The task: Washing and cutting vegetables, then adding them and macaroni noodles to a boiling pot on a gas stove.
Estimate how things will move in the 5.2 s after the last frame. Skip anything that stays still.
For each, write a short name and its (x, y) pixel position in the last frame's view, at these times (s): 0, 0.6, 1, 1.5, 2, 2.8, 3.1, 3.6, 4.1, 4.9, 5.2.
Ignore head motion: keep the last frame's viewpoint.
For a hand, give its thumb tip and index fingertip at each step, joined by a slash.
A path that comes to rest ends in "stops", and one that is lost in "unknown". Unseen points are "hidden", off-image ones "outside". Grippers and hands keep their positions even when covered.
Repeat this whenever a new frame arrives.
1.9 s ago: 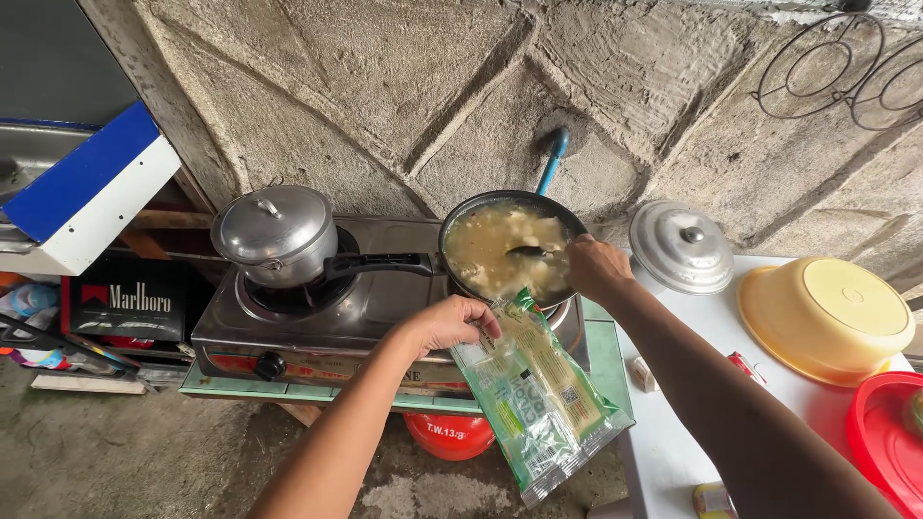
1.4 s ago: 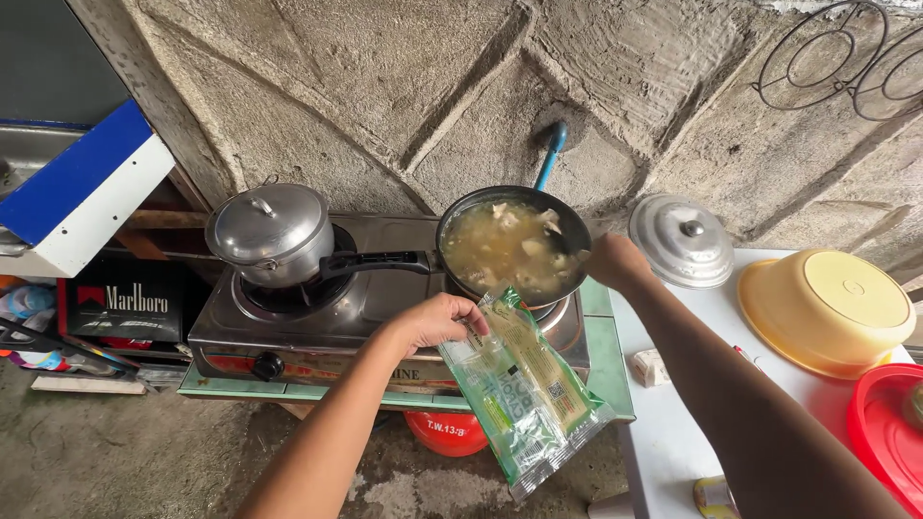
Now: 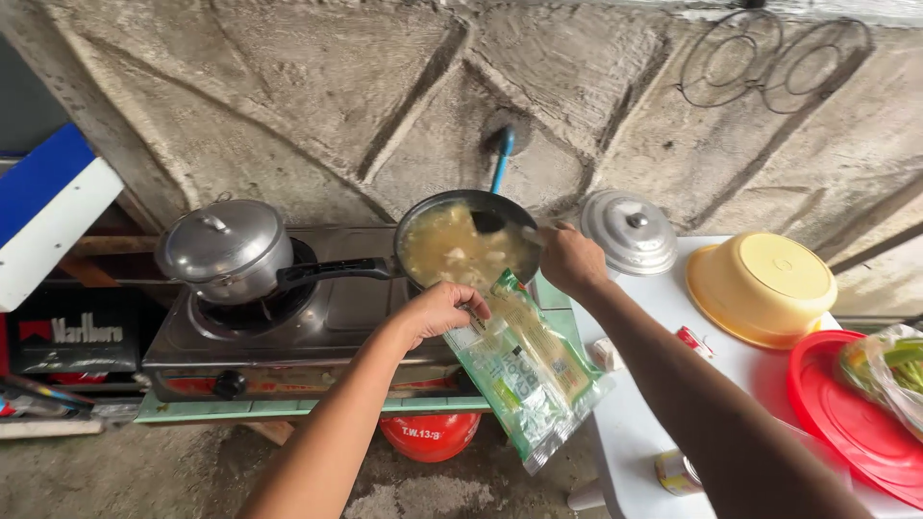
green and clear plastic macaroni bag: (528, 369) (651, 365) (730, 393) (727, 382) (700, 272) (531, 376) (373, 399) (17, 467) outside outside outside
black spatula with pale handle: (516, 231) (690, 280) (801, 462) (775, 468) (792, 467) (792, 467) (792, 467) hidden hidden hidden hidden
left hand: (464, 327)/(486, 319) (602, 327)/(618, 325) (681, 361)/(698, 358) (682, 372)/(667, 326) (686, 298)/(663, 276) (521, 365)/(528, 349) (334, 377)/(332, 374) outside outside outside outside
right hand: (548, 247)/(532, 237) (694, 329)/(694, 329) (787, 489)/(790, 497) (763, 474)/(751, 476) (834, 376)/(841, 373) (530, 367)/(527, 359) (363, 378)/(363, 360) (15, 415)/(13, 393) outside outside outside

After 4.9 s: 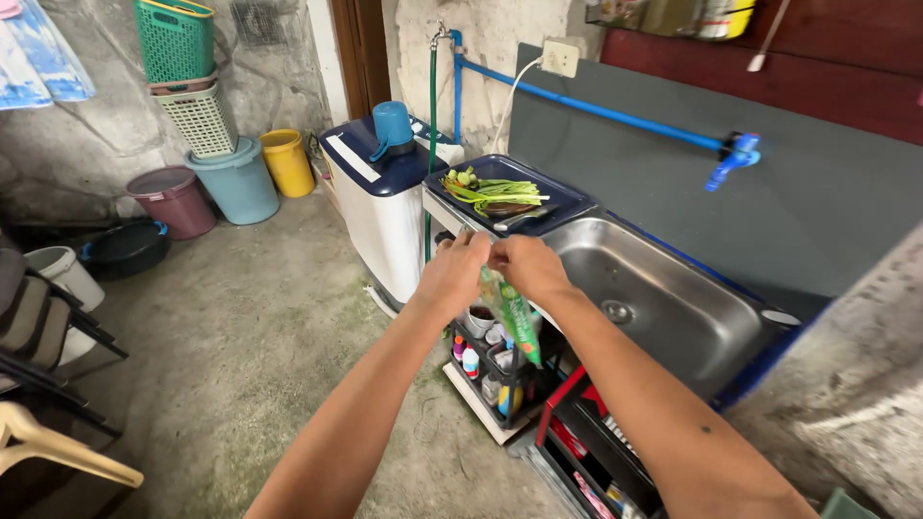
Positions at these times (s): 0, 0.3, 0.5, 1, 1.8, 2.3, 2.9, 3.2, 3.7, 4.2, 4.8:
green and clear plastic macaroni bag: (509, 310) (471, 239) (464, 197) (473, 120) (474, 120) (469, 130) (476, 139) (470, 140) (467, 143) stops
handful of pale green vegetable ends and peels: (461, 179) (461, 179) (461, 179) (461, 179) (461, 179) (461, 179) (451, 177) (452, 186) (457, 167) (461, 139) (479, 147)
left hand: (473, 273)/(479, 251) (466, 220)/(462, 198) (455, 171)/(454, 159) (467, 120)/(473, 113) (466, 125)/(478, 115) (461, 123)/(471, 116) (466, 135)/(475, 125) (462, 142)/(473, 128) (460, 152)/(477, 136) (453, 151)/(478, 138) (464, 142)/(480, 138)
right hand: (495, 265)/(493, 260) (476, 218)/(473, 205) (466, 198)/(465, 185) (481, 124)/(473, 118) (468, 132)/(465, 131) (490, 172)/(487, 167) (448, 199)/(439, 174) (449, 196)/(447, 186) (454, 168)/(457, 168) (460, 133)/(468, 134) (478, 143)/(480, 143)

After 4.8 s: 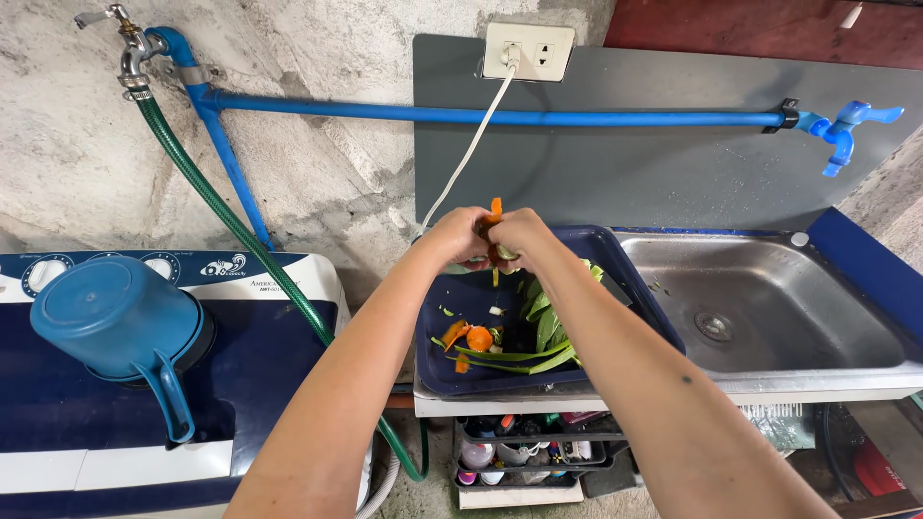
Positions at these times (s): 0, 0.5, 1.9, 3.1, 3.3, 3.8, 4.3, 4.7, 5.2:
green and clear plastic macaroni bag: (464, 257) (465, 256) (466, 255) (462, 238) (462, 240) (459, 240) (468, 244) stops
handful of pale green vegetable ends and peels: (498, 242) (501, 234) (466, 260) (464, 244) (464, 246) (457, 250) hidden hidden hidden
handful of orange carrot ends and peels: (470, 336) (470, 336) (470, 336) (464, 333) (463, 335) (480, 284) (483, 192) (491, 200) hidden
left hand: (493, 255)/(501, 230) (481, 247)/(497, 224) (458, 225)/(457, 201) (451, 215)/(462, 215) (451, 222)/(460, 218) (457, 233)/(459, 210) (475, 215)/(480, 212) (464, 213)/(487, 189) (460, 203)/(470, 203)
right hand: (491, 238)/(484, 233) (480, 217)/(483, 220) (491, 218)/(488, 216) (478, 349)/(443, 314) (475, 352)/(446, 327) (481, 306)/(473, 286) (472, 211)/(473, 193) (482, 222)/(484, 214) (505, 236)/(506, 234)

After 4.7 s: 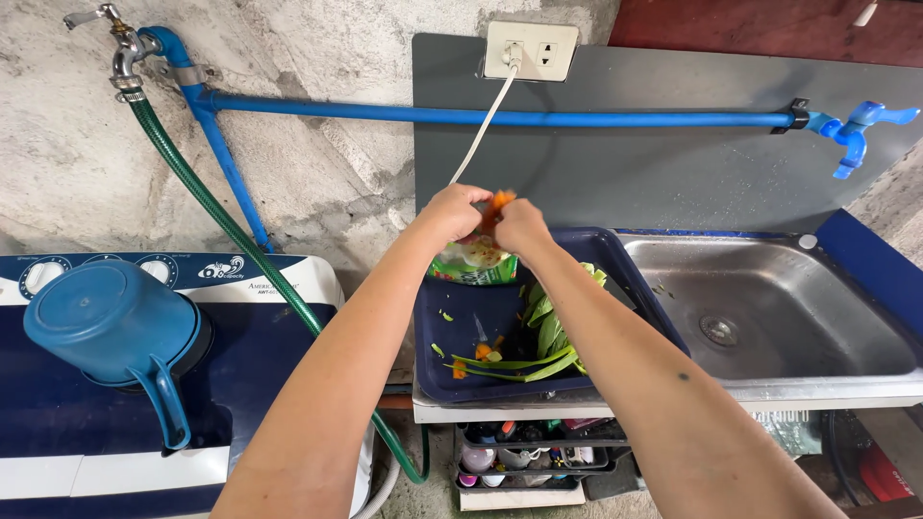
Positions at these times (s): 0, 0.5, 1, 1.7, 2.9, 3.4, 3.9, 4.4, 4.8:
small bunch of carrot and green scraps: (486, 352) (486, 352) (486, 352) (448, 347) (445, 333) (459, 290) (482, 246) hidden hidden
left hand: (469, 221)/(494, 196) (466, 210)/(476, 209) (456, 215)/(472, 209) (458, 223)/(471, 216) (458, 237)/(468, 215) (456, 229)/(472, 212) (465, 215)/(487, 212) (461, 199)/(474, 196) (459, 194)/(466, 193)
right hand: (489, 230)/(490, 221) (513, 245)/(514, 243) (491, 361)/(486, 339) (467, 378)/(458, 318) (454, 339)/(452, 334) (477, 292)/(469, 278) (496, 224)/(483, 216) (516, 266)/(516, 269) (456, 323)/(434, 301)

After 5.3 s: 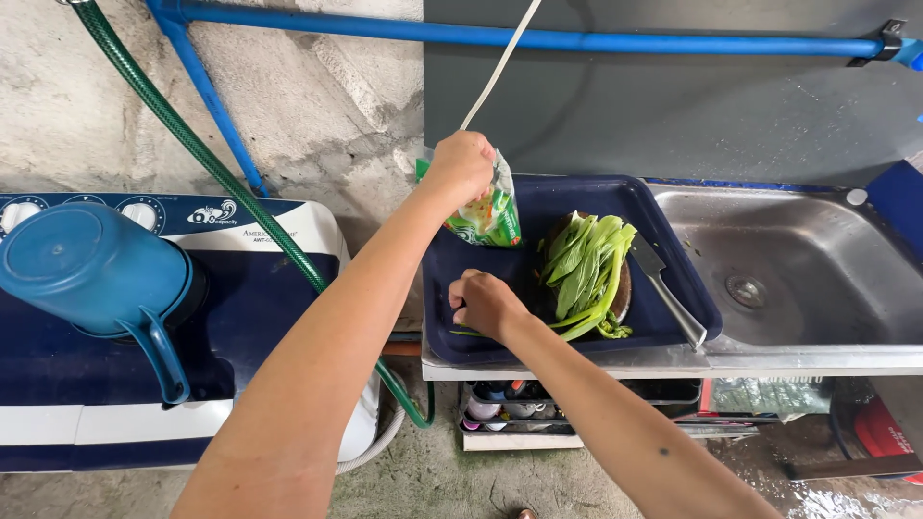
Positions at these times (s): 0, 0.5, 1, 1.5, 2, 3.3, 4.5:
left hand: (480, 164)/(493, 162) (484, 202)/(487, 180) (469, 174)/(472, 176) (471, 162)/(474, 157) (469, 171)/(491, 157) (471, 136)/(489, 141) (472, 154)/(490, 157)
right hand: (460, 319)/(457, 304) (475, 308)/(469, 296) (473, 322)/(471, 309) (485, 325)/(469, 307) (481, 329)/(477, 310) (534, 195)/(527, 190) (501, 244)/(504, 238)

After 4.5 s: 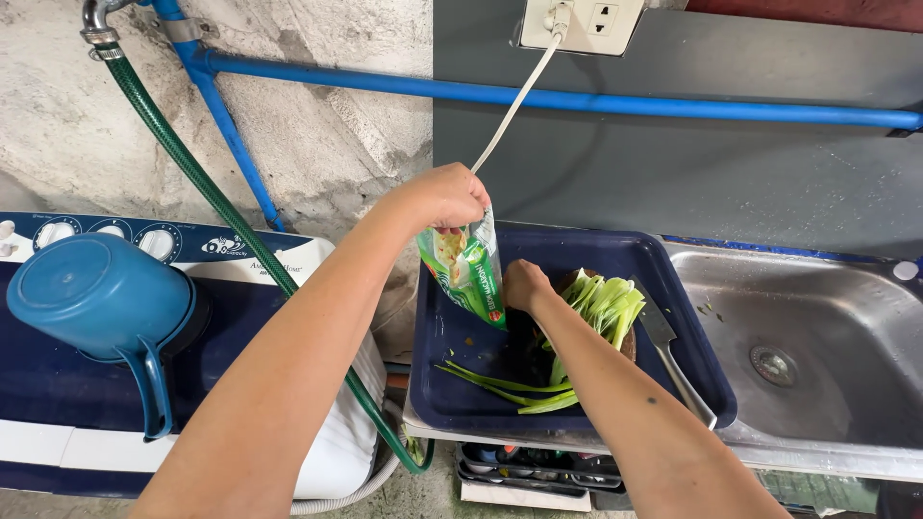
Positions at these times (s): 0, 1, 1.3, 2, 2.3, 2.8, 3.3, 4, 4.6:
green and clear plastic macaroni bag: (463, 264) (466, 249) (470, 247) (465, 246) (466, 245) (470, 254) (475, 244) (811, 268) (710, 333)
left hand: (464, 212)/(486, 214) (469, 185)/(477, 197) (478, 191)/(483, 207) (468, 200)/(478, 213) (467, 204)/(482, 214) (479, 197)/(496, 194) (508, 177)/(517, 173) (850, 197)/(871, 192) (735, 297)/(739, 299)
right hand: (504, 296)/(508, 289) (542, 265)/(532, 265) (541, 310)/(535, 305) (478, 326)/(469, 321) (477, 335)/(477, 327) (497, 234)/(493, 224) (477, 271)/(523, 190) (876, 232)/(863, 227) (768, 363)/(761, 349)

